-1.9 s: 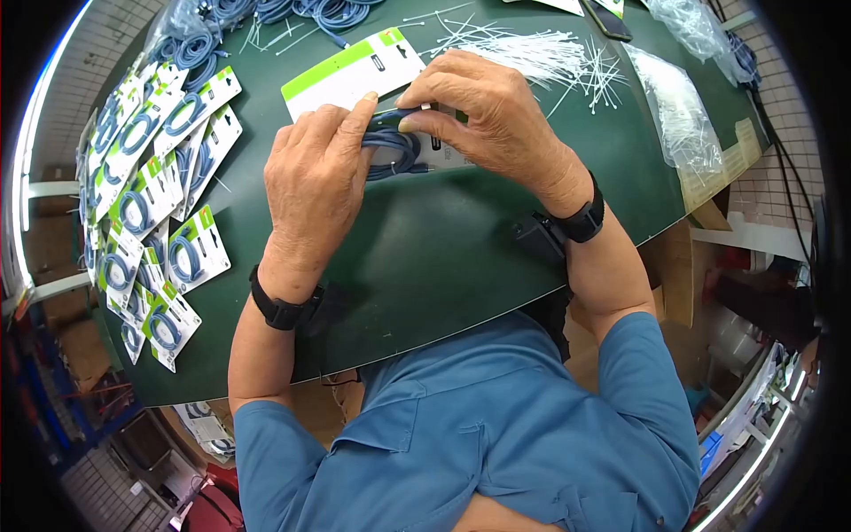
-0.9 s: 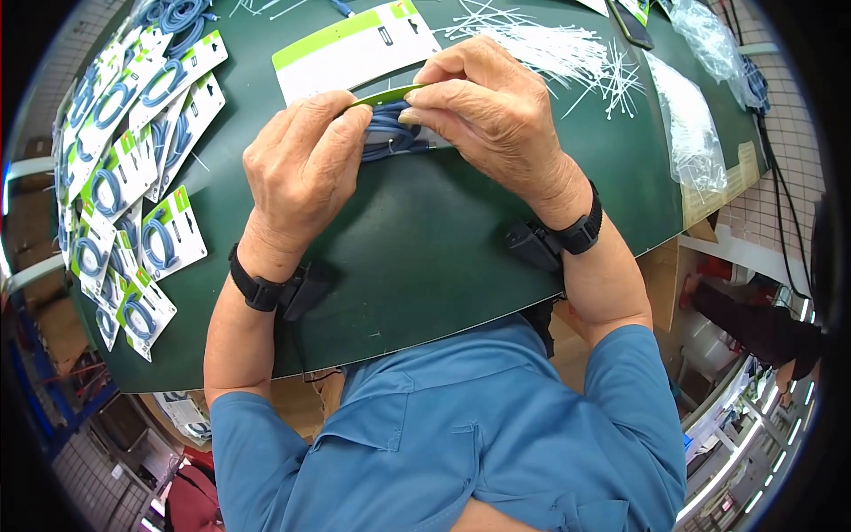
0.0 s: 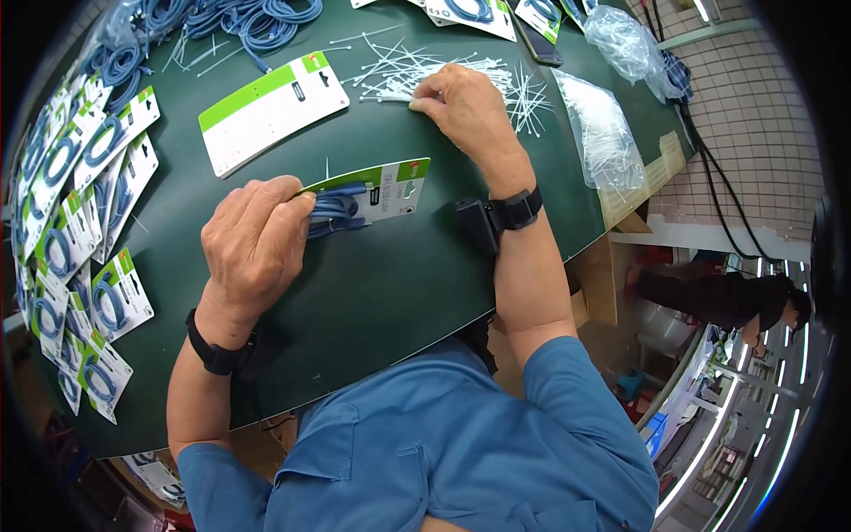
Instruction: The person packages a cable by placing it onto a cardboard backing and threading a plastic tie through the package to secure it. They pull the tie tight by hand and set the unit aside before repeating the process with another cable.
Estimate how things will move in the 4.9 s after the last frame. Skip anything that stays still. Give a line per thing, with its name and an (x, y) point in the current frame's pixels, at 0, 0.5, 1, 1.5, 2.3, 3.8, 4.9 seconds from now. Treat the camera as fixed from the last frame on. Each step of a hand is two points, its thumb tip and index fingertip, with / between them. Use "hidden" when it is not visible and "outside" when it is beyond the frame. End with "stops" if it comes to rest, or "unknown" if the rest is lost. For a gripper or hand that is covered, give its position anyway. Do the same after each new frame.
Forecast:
green and white card with coiled blue cable: (337, 198) (357, 205) (355, 205) (361, 205) (373, 215) (375, 217) (343, 221)
white plastic zip tie: hidden hidden hidden hidden (356, 148) (344, 229) (312, 163)
right hand: (418, 103)/(421, 94) (416, 90)/(415, 86) (420, 91)/(422, 93) (432, 76)/(434, 75) (357, 111)/(354, 115) (335, 157)/(330, 165) (352, 163)/(350, 134)

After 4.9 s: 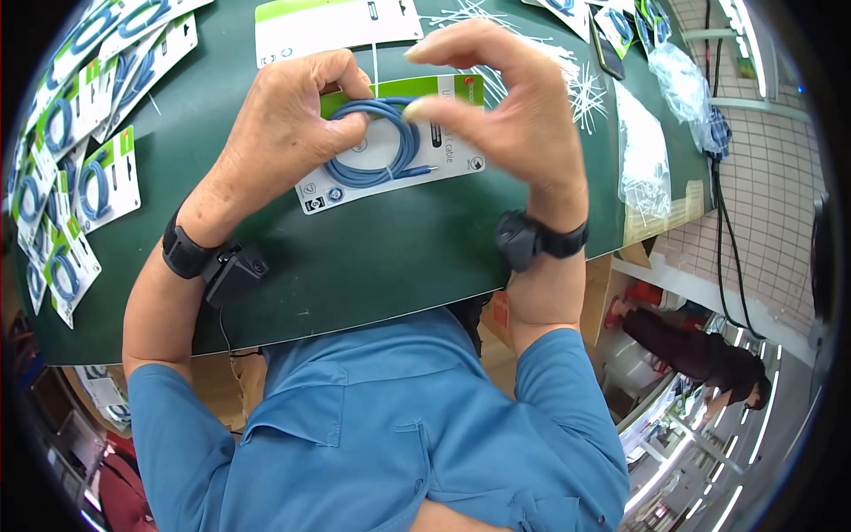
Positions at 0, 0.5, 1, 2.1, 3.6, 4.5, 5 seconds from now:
green and white card with coiled blue cable: (388, 142) (374, 148) (378, 150) (380, 169) (376, 160) (360, 142) (361, 143)
white plastic zip tie: (375, 73) (369, 70) (376, 64) (383, 92) (378, 103) (375, 95) (375, 91)
left hand: (356, 114)/(354, 101) (355, 110)/(357, 96) (355, 117)/(359, 104) (363, 133)/(367, 121) (352, 125)/(376, 103) (339, 111)/(366, 85) (341, 111)/(366, 87)
right hand: (426, 80)/(432, 51) (390, 101)/(382, 71) (385, 88)/(389, 72) (387, 61)/(405, 54) (397, 128)/(382, 117) (394, 131)/(401, 128) (388, 126)/(392, 123)

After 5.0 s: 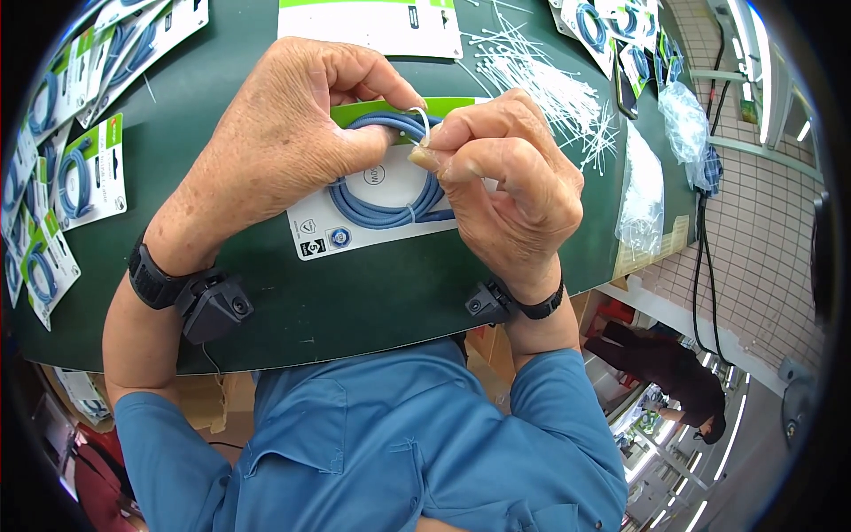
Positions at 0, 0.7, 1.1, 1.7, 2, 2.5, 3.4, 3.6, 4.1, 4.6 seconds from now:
green and white card with coiled blue cable: (396, 176) (407, 185) (399, 171) (439, 173) (441, 187) (429, 192) (430, 94) (406, 72) (411, 91) (413, 99)
white plastic zip tie: (424, 122) (417, 133) (394, 126) (383, 127) (399, 138) (403, 137) (366, 79) (348, 63) (373, 85) (385, 88)
left hand: (375, 133)/(405, 108) (387, 143)/(410, 124) (368, 125)/(405, 110) (358, 126)/(412, 102) (374, 145)/(422, 121) (360, 170)/(442, 152) (370, 114)/(404, 72) (364, 78)/(367, 28) (378, 101)/(386, 41) (389, 103)/(395, 50)
right hand: (429, 161)/(445, 168) (414, 159)/(409, 152) (463, 123)/(482, 97) (486, 162)/(452, 87) (460, 156)/(440, 101) (442, 129)/(439, 127) (488, 82)/(485, 77) (463, 95)/(490, 70) (422, 102)/(421, 74) (427, 108)/(418, 80)

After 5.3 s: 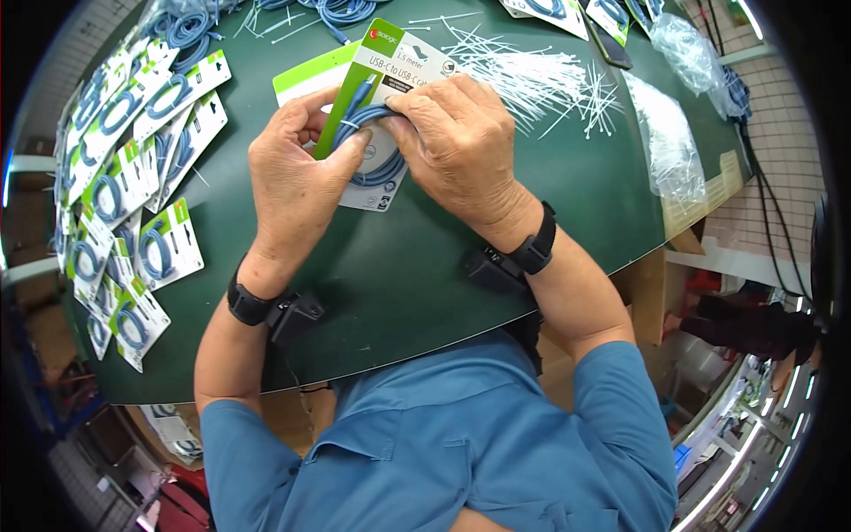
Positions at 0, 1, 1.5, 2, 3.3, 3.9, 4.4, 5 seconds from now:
green and white card with coiled blue cable: (379, 116) (353, 92) (370, 102) (369, 115) (363, 135) (356, 141) stops
white plastic zip tie: (350, 124) (311, 104) hidden hidden hidden hidden hidden hidden
black smartphone: (609, 44) (609, 44) (609, 44) (609, 44) (597, 31) (606, 35) stops
left hand: (362, 136)/(348, 91) (332, 104)/(306, 69) (343, 127)/(322, 87) (341, 131)/(325, 97) (342, 151)/(326, 119) (338, 157)/(320, 126) stops
right hand: (402, 119)/(399, 103) (424, 77)/(448, 44) (393, 104)/(381, 87) (511, 37)/(524, 18) (583, 35)/(610, 32) (588, 44)/(627, 23) (588, 45)/(627, 15) (588, 44)/(625, 11)

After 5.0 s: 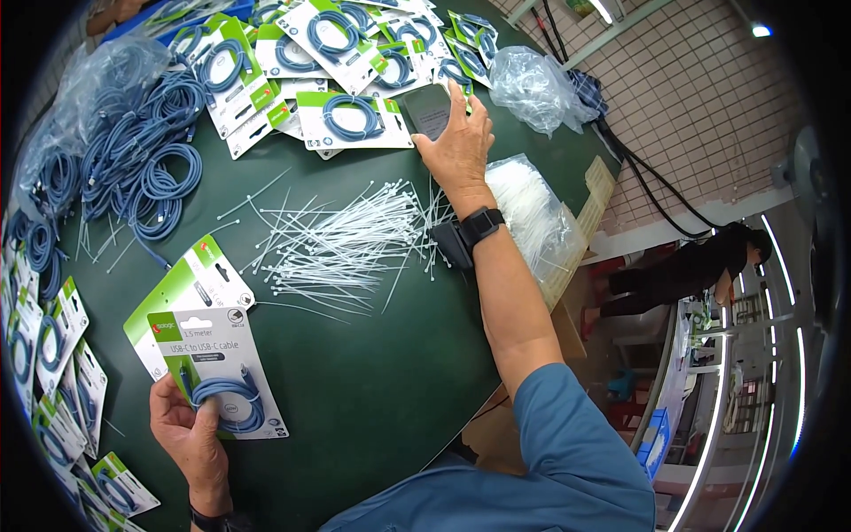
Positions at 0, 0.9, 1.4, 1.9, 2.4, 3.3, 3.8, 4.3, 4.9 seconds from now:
green and white card with coiled blue cable: (219, 375) (217, 373) (169, 343) (200, 369) (227, 339) (228, 386) (229, 365) (223, 384) (235, 362)
black smartphone: (433, 118) (433, 118) (441, 137) stops
left hand: (209, 397)/(181, 368) (209, 396)/(181, 367) (156, 380)/(132, 342) (178, 400)/(146, 348) (276, 395)/(264, 385) (246, 440)/(264, 434) (226, 437)/(220, 435) (217, 399)/(204, 356) (211, 389)/(190, 344)
right hand: (418, 138)/(454, 83) (419, 137)/(460, 90) (409, 87)/(429, 41) (223, 404)/(201, 359) (242, 349)/(224, 324) (243, 394)/(226, 365) (240, 365)/(224, 336) (247, 400)/(225, 369) (248, 366)/(233, 345)

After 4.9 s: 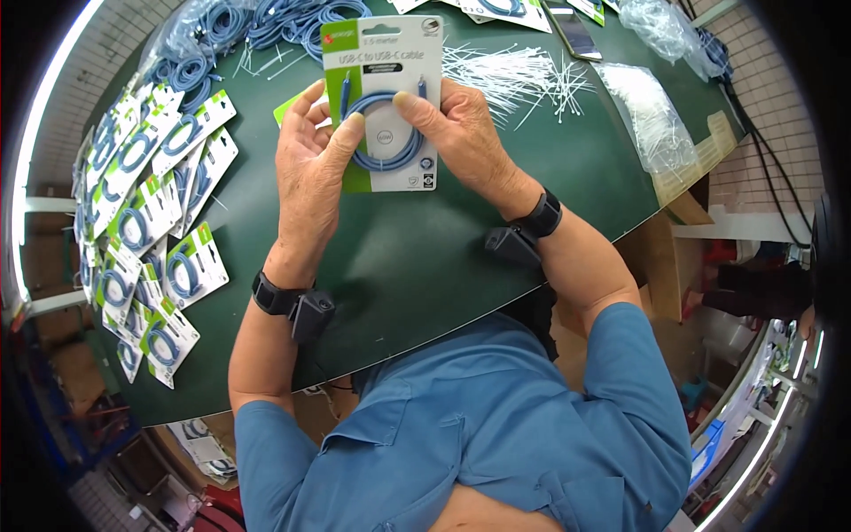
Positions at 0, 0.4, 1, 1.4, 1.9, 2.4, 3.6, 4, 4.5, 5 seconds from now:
green and white card with coiled blue cable: (383, 105) (362, 81) (359, 145) (362, 137) (309, 116) (268, 105) (316, 120) (321, 121) (303, 135) (347, 120)
white plastic zip tie: hidden hidden hidden hidden (436, 105) (432, 105) (420, 105) (409, 102) (404, 120) hidden
left hand: (356, 110)/(348, 89) (337, 132)/(311, 92) (347, 142)/(304, 63) (345, 143)/(329, 115) (274, 127)/(277, 105) (266, 126)/(252, 111) (332, 138)/(313, 121) (338, 142)/(320, 127) (328, 150)/(317, 146) (379, 149)/(365, 152)
right hand: (395, 104)/(383, 103) (415, 89)/(405, 53) (380, 161)/(368, 122) (372, 156)/(365, 119) (421, 86)/(418, 65) (435, 108)/(441, 101) (411, 92)/(416, 98) (408, 110)/(413, 105) (412, 108)/(405, 101) (489, 68)/(480, 61)

